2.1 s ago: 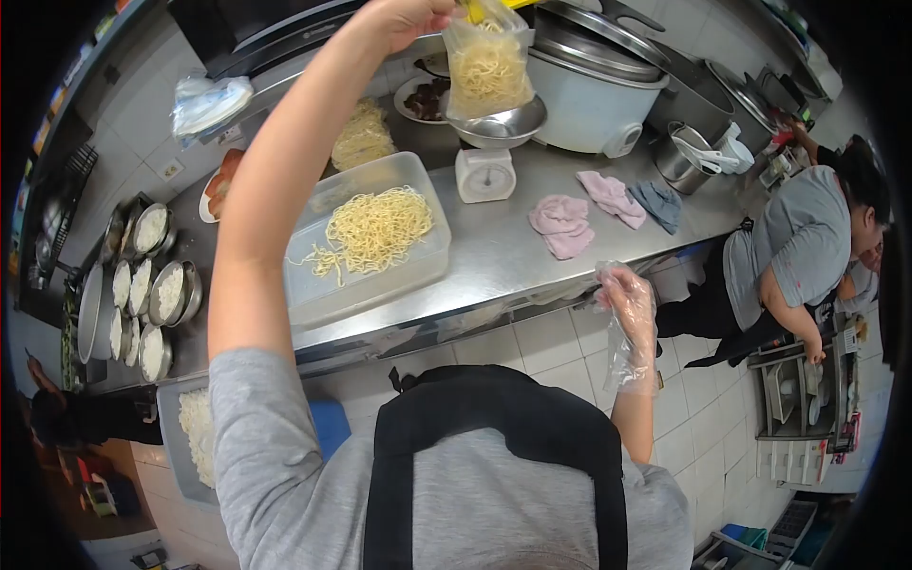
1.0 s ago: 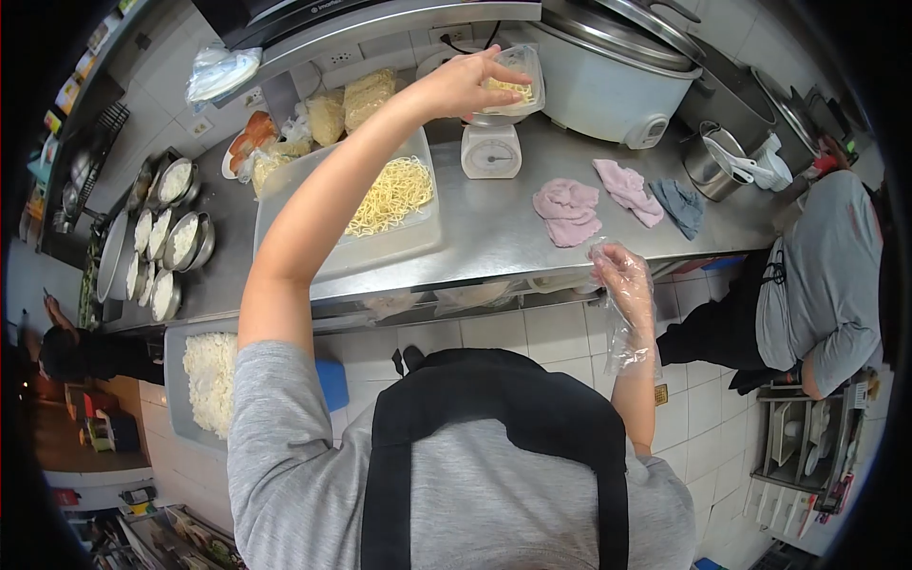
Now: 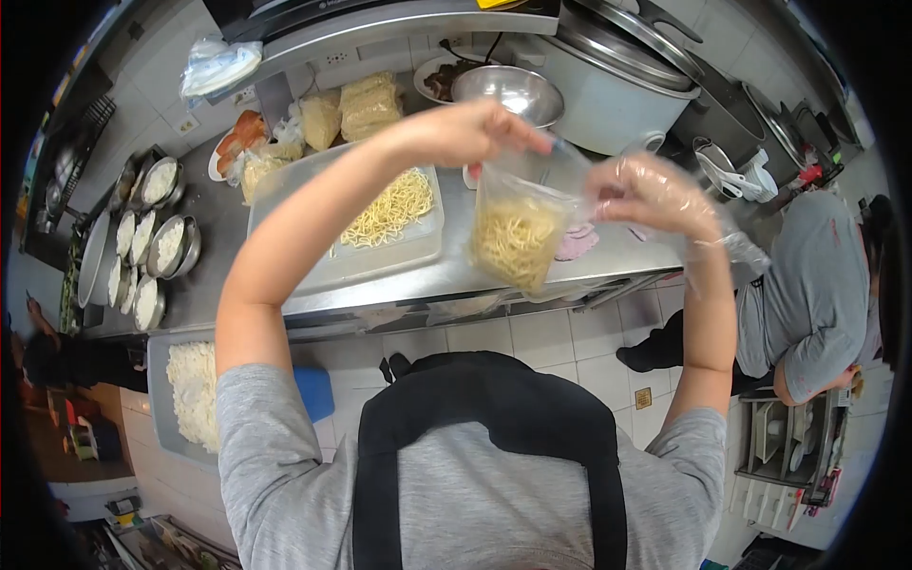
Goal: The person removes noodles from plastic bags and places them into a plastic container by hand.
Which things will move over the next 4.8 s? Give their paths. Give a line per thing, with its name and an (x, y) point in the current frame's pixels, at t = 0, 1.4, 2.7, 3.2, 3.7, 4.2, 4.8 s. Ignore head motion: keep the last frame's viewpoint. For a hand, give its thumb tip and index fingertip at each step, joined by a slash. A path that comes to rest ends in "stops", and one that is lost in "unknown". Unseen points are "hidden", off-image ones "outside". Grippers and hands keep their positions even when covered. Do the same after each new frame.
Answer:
clear bag filled with yellow noodles: (519, 235) (523, 239) (532, 245) (518, 243) (521, 247) (509, 249) (521, 256)
left hand: (482, 152)/(546, 139) (525, 244)/(529, 204) (528, 231)/(521, 224) (515, 224)/(514, 225) (505, 225)/(498, 222) (502, 234)/(496, 218) (528, 226)/(528, 232)
right hand: (598, 205)/(595, 192) (531, 254)/(540, 216) (558, 185)/(556, 182) (533, 224)/(537, 216) (543, 213)/(543, 210) (524, 213)/(525, 198) (537, 242)/(545, 235)

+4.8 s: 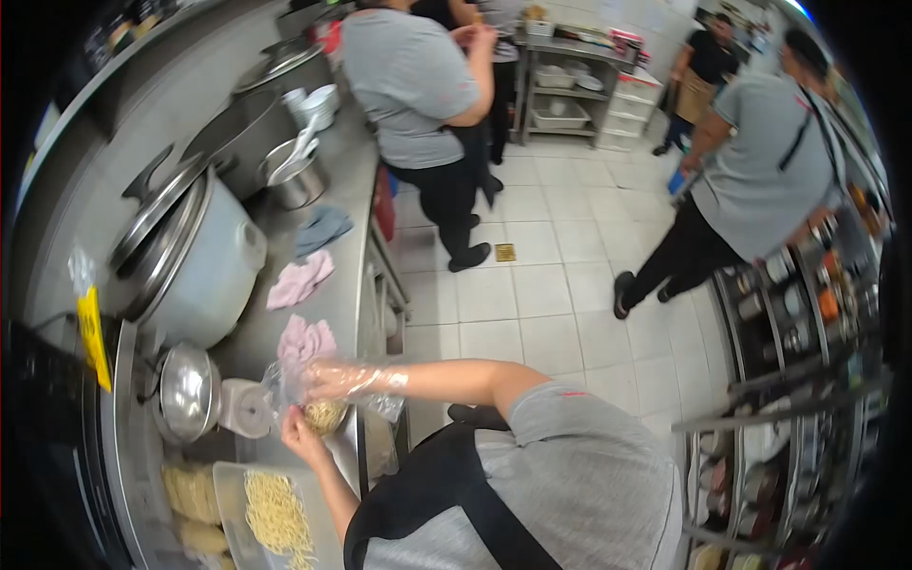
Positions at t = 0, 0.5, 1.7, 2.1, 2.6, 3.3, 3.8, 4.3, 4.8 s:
clear bag filled with yellow noodles: (322, 413) (321, 416) (326, 419) (320, 407) (317, 405) (295, 410) (318, 422) (328, 428) (330, 427)
left hand: (295, 403)/(303, 401) (299, 405)/(307, 403) (297, 423)/(298, 421) (307, 411)/(297, 416) (312, 423)/(312, 427) (289, 429)/(291, 432) (343, 436)/(335, 429) (329, 434)/(326, 429) (333, 432)/(339, 430)
right hand: (308, 400)/(306, 387) (299, 396)/(296, 386) (296, 401)/(294, 398) (280, 393)/(265, 391) (271, 389)/(257, 396) (308, 396)/(296, 393) (336, 412)/(335, 410) (310, 414)/(309, 414) (314, 437)/(315, 441)

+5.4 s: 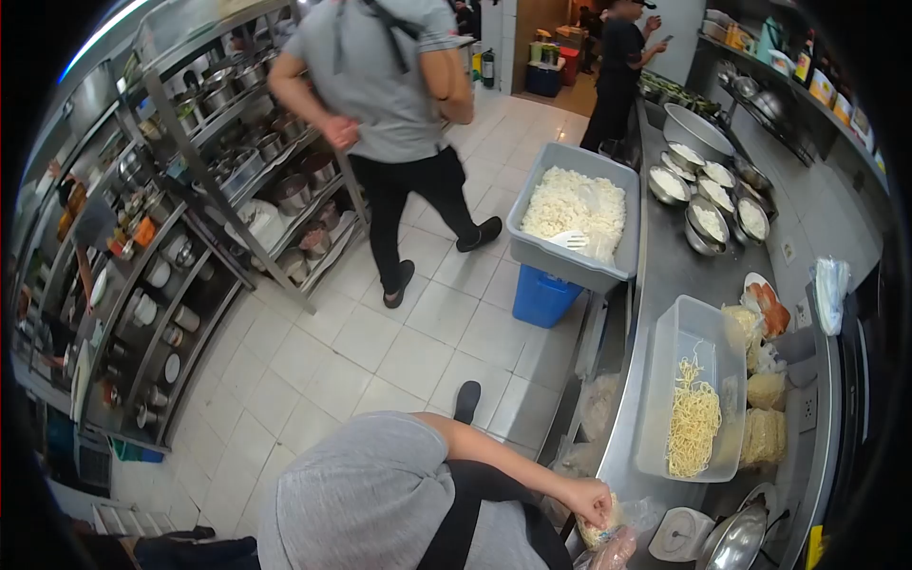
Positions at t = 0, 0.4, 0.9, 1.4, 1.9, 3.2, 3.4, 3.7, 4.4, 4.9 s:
clear bag filled with yellow noodles: (600, 523) (608, 532) (618, 527) (608, 517) (608, 514) (600, 523) (604, 467) (610, 335) (644, 297) (732, 298)
left hand: (602, 522)/(597, 520) (601, 536)/(627, 515) (646, 511)/(643, 513) (604, 518)/(606, 518) (626, 488)/(610, 504) (588, 507)/(623, 491) (582, 456)/(612, 438) (590, 323)/(601, 296) (632, 268)/(637, 245) (543, 231)/(544, 217)
right hand: (624, 522)/(625, 514) (637, 530)/(637, 523) (662, 529)/(665, 524) (598, 542)/(603, 538) (623, 526)/(625, 521) (588, 524)/(620, 513) (586, 477)/(619, 458) (599, 334)/(617, 316) (654, 286)/(663, 280) (735, 310)/(736, 313)

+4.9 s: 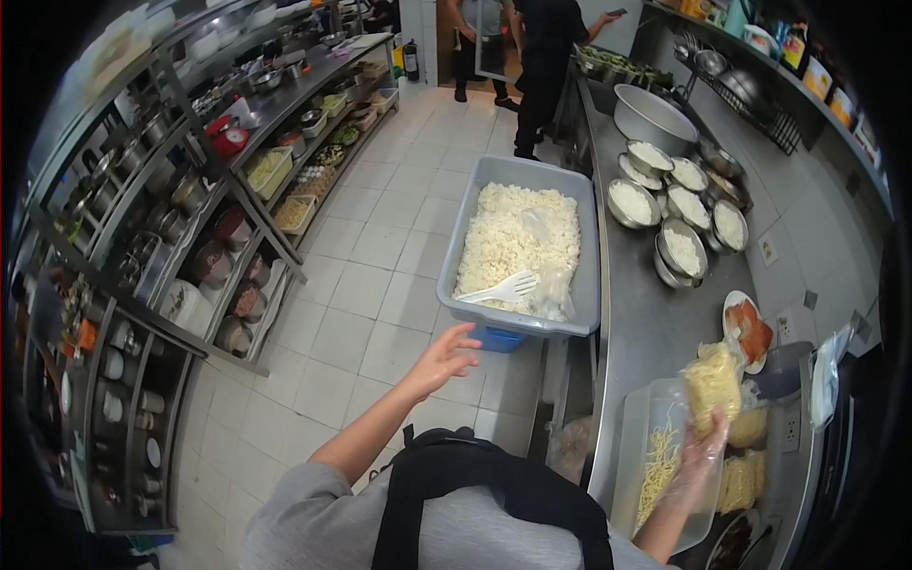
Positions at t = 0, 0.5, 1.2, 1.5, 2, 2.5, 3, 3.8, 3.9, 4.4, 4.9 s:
clear bag filled with yellow noodles: (714, 385) (620, 417) hidden hidden hidden (762, 475) stops
left hand: (476, 356)/(476, 325) (559, 399)/(571, 373) (611, 375)/(611, 352) (611, 368)/(608, 348) (625, 360)/(632, 338) (678, 367)/(695, 356) (687, 456)/(709, 454) outside outside (813, 435)/(825, 424) (855, 400)/(853, 401)
right hand: (716, 410)/(716, 402) (658, 444)/(661, 431) (797, 487)/(798, 489) (797, 484)/(799, 488) (789, 480)/(792, 484) outside outside outside outside outside (694, 547)/(715, 540)

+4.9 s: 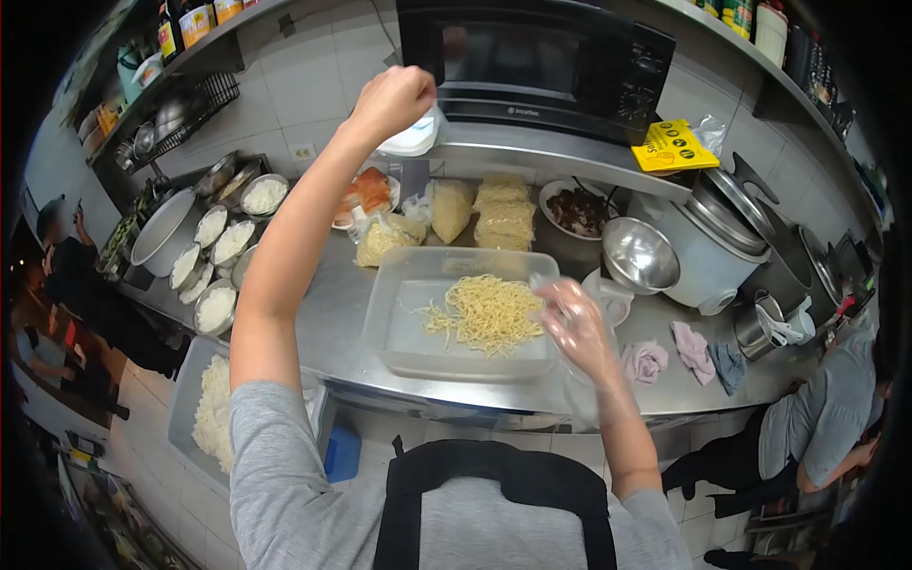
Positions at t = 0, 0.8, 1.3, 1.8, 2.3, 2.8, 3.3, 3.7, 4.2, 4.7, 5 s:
empty clear plastic bag: (413, 125) (392, 197) (538, 314) (623, 380) (683, 373) (739, 445) (697, 545) (681, 553) (663, 537) (661, 539) (655, 541)
left hand: (426, 90)/(428, 92) (308, 164)/(318, 155) (517, 251)/(523, 239) (650, 318)/(656, 309) (659, 357)/(661, 342) (734, 425)/(737, 421) (710, 519)/(715, 519) (685, 545)/(693, 533) (666, 517)/(670, 507) (663, 521)/(667, 528) (658, 520)/(668, 525)
right hand: (541, 311)/(539, 284) (476, 189)/(465, 186) (562, 319)/(579, 263) (658, 357)/(671, 343) (716, 367)/(722, 364) (750, 462)/(751, 462) outside outside (676, 551)/(682, 551) stops

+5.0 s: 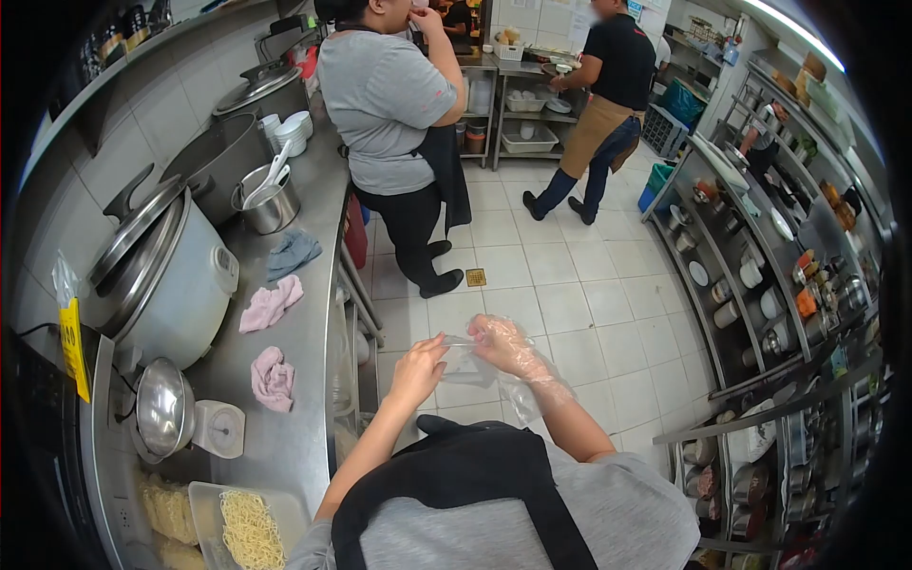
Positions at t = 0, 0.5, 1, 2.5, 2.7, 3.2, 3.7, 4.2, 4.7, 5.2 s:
empty clear plastic bag: (466, 362) (457, 351) (441, 354) (439, 352) (431, 355) (415, 412) (462, 390) (445, 389) (481, 354) (521, 312)
left hand: (440, 360)/(447, 345) (422, 356)/(433, 343) (413, 359)/(426, 332) (403, 365)/(425, 349) (403, 366)/(421, 349) (408, 375)/(415, 356) (445, 387)/(448, 380) (422, 398)/(418, 380) (409, 450)/(405, 447) (514, 314)/(526, 289)
right hand: (479, 341)/(477, 327) (476, 333)/(481, 316) (446, 346)/(444, 340) (455, 350)/(453, 337) (444, 347)/(440, 339) (336, 382)/(336, 372) (440, 363)/(432, 350) (611, 360)/(610, 357) (607, 398)/(605, 393) (528, 319)/(524, 319)

